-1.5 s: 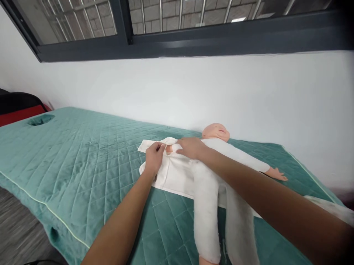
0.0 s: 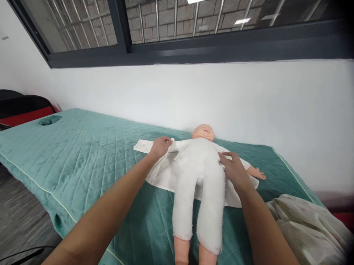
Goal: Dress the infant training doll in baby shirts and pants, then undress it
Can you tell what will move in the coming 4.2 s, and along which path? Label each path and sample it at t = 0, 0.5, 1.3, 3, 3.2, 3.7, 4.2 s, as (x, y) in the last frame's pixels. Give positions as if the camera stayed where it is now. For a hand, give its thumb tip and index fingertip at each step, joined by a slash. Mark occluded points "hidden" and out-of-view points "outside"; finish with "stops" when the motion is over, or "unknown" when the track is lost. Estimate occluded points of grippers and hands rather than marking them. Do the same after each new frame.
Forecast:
infant training doll: (200, 163) (187, 159) (185, 160) (183, 159) (181, 158) stops
white printed baby shirt: (166, 169) (168, 152) (171, 157) (177, 152) (209, 185) (211, 181) (208, 180)
left hand: (172, 141)/(172, 145) (185, 138)/(187, 140) (156, 175)/(162, 169) (228, 163)/(231, 159) (226, 162)/(229, 158) (224, 158)/(226, 154) (223, 160)/(224, 156)
right hand: (218, 152)/(221, 154) (203, 155)/(205, 150) (199, 156)/(203, 150) (230, 175)/(238, 182) (233, 174)/(243, 183) (240, 162)/(237, 167) (234, 163)/(233, 162)

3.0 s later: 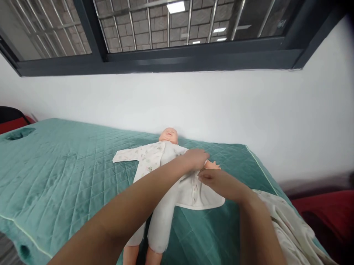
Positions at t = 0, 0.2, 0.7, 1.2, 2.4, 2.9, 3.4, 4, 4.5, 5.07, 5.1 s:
infant training doll: (165, 163) (164, 162) (163, 165) (163, 165) (160, 166) (158, 171) stops
white printed baby shirt: (155, 158) (187, 188) (190, 183) (188, 182) (191, 176) (173, 158) (161, 155) (149, 164) (151, 167) (153, 168) (154, 169)
left hand: (204, 164)/(207, 160) (203, 163)/(206, 159) (199, 159)/(202, 155) (199, 161)/(200, 157) (193, 161)/(195, 156) (172, 137)/(172, 140) (161, 141)/(164, 136) (130, 190)/(135, 180) (128, 191)/(131, 190) (124, 193)/(125, 193) (124, 193)/(125, 193)
right hand: (204, 176)/(210, 182) (208, 175)/(216, 183) (214, 162)/(213, 167) (209, 163)/(209, 162) (200, 149)/(199, 145) (168, 163)/(171, 147) (152, 174)/(149, 165) (152, 175)/(155, 155) (155, 190)/(157, 167) (173, 206)/(172, 190) (174, 205)/(172, 191)

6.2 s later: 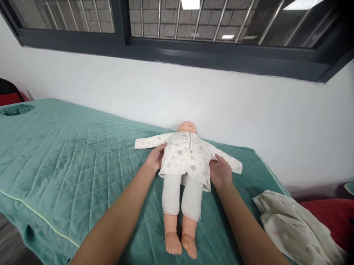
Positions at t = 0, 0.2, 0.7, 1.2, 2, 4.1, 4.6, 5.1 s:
white printed baby shirt: (187, 153) (186, 153) (186, 153) (186, 153) (187, 160) (163, 153) (159, 155) (209, 170)
white printed baby pants: (293, 230) (293, 230) (293, 230) (293, 230) (293, 230) (305, 245) (296, 247) (296, 247)
left hand: (168, 143)/(173, 142) (159, 139)/(163, 139) (135, 138)/(136, 136) (135, 140)/(131, 135) (161, 180)/(160, 172) (150, 168)/(149, 161) (159, 176)/(164, 176) (159, 174)/(162, 174)
right hand: (215, 152)/(210, 150) (215, 154)/(215, 151) (218, 153)/(217, 149) (238, 157)/(249, 153) (201, 185)/(206, 173) (343, 261)/outside (207, 198)/(210, 182) (221, 190)/(222, 183)

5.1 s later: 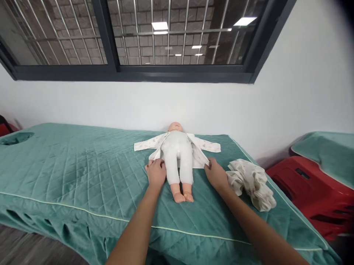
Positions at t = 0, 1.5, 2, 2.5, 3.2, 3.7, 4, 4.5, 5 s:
white printed baby shirt: (194, 149) (154, 148) stops
white printed baby pants: (250, 182) (257, 185) (201, 196) (179, 183) (181, 194) (177, 187) (177, 189) (177, 183) (178, 189)
left hand: (162, 163)/(164, 163) (160, 184)/(162, 179) (209, 142)/(208, 149) (166, 118)/(166, 133) (192, 178)/(194, 164) (186, 179)/(189, 168) (181, 166)/(183, 159) (182, 167)/(185, 162) (185, 178)/(190, 174)
right hand: (206, 164)/(207, 160) (269, 181)/(281, 193) (232, 155)/(229, 149) (200, 142)/(206, 147) (191, 129)/(189, 140) (181, 145)/(173, 147) (185, 178)/(175, 173) (191, 151)/(178, 153) (195, 148)/(181, 149)

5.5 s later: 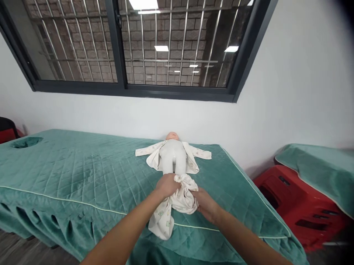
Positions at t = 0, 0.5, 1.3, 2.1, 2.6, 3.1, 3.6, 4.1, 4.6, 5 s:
white printed baby pants: (177, 200) (177, 200) (175, 176) (171, 174) (172, 174) (167, 177) (170, 174) (170, 172) (169, 174) (173, 177)
left hand: (181, 183)/(180, 183) (185, 183)/(186, 183) (183, 155)/(180, 161) (166, 157)/(165, 161) (171, 168)/(171, 160) (163, 156)/(163, 158) (167, 159)/(167, 159) (167, 160)/(169, 159) (164, 156)/(165, 157) (166, 158)/(169, 160)
right hand: (182, 190)/(178, 184) (188, 190)/(186, 182) (190, 167)/(190, 165) (175, 156)/(174, 156) (174, 156)/(174, 157) (168, 166)/(164, 165) (170, 155)/(165, 157) (169, 156)/(167, 156) (169, 170)/(161, 163) (170, 166)/(164, 163)

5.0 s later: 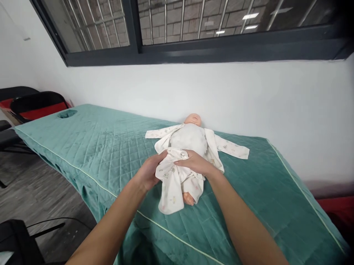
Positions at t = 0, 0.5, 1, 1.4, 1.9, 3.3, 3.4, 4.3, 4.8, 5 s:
white printed baby pants: (177, 178) (180, 195) (175, 195) (178, 191) (175, 181) (180, 172) (181, 173) (184, 171) stops
left hand: (171, 151)/(176, 154) (171, 192)/(172, 183) (161, 192)/(161, 192) (167, 182)/(167, 180) (164, 160)/(166, 158) (170, 149)/(172, 146) (170, 149)/(172, 145) (167, 153)/(168, 149) (186, 138)/(185, 143) (193, 148)/(187, 149)
right hand: (175, 163)/(170, 155) (175, 174)/(179, 174) (172, 184)/(179, 177) (172, 176)/(177, 175) (175, 172)/(172, 167) (178, 158)/(177, 156) (179, 157)/(178, 157) (202, 141)/(200, 143) (197, 145)/(198, 141) (195, 144)/(198, 141)

